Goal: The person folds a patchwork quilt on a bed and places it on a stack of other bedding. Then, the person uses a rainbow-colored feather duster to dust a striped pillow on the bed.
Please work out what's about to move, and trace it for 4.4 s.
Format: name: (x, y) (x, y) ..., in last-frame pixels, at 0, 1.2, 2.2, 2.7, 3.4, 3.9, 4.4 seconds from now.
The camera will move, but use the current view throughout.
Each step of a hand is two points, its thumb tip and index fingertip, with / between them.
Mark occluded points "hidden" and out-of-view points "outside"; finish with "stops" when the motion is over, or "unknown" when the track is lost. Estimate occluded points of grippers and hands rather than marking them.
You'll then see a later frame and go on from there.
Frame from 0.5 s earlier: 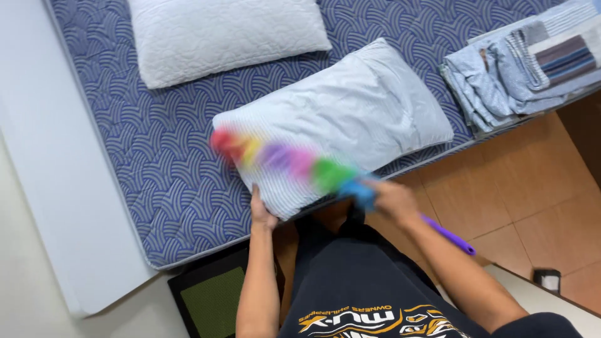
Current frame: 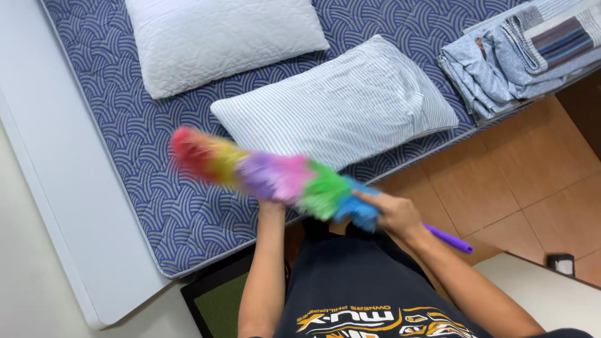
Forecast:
rainbow feather duster: (310, 186) (323, 111) (374, 112) (415, 132) (439, 138) (379, 127) (374, 128)
blue-and-white striped pillow: (336, 115) (330, 122) (329, 125) (325, 123) (338, 130) stops
left hand: (259, 162)/(274, 152) (267, 177)/(282, 166) (262, 176)/(280, 167) (257, 171)/(275, 159) (265, 197)/(264, 203) (303, 203)/(279, 188) (266, 167)/(243, 175)
right hand: (378, 206)/(366, 185) (359, 151)/(338, 138) (400, 150)/(388, 132) (417, 189)/(420, 170) (452, 195)/(453, 178) (431, 148)/(421, 131) (425, 155)/(416, 140)

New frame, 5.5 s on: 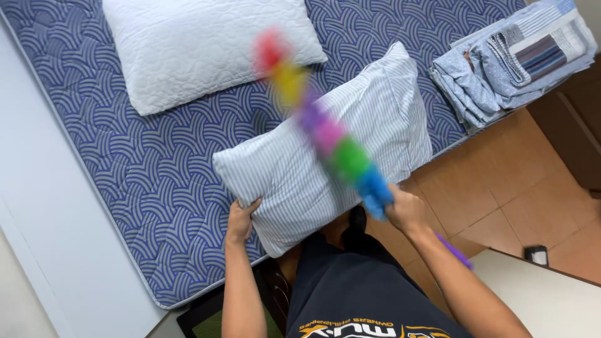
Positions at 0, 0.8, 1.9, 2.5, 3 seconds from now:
rainbow feather duster: (345, 156) (391, 185) (520, 1) stops
blue-and-white striped pillow: (327, 155) (322, 152) (322, 157) (341, 123) (333, 133)
left hand: (259, 204)/(255, 191) (251, 207)/(266, 194) (280, 243)/(280, 244) (212, 194)/(215, 184) (288, 220)/(267, 226)
right hand: (396, 190)/(397, 184) (407, 219)/(413, 215) (417, 133)/(422, 133) (461, 28)/(453, 28) (415, 199)/(414, 196)

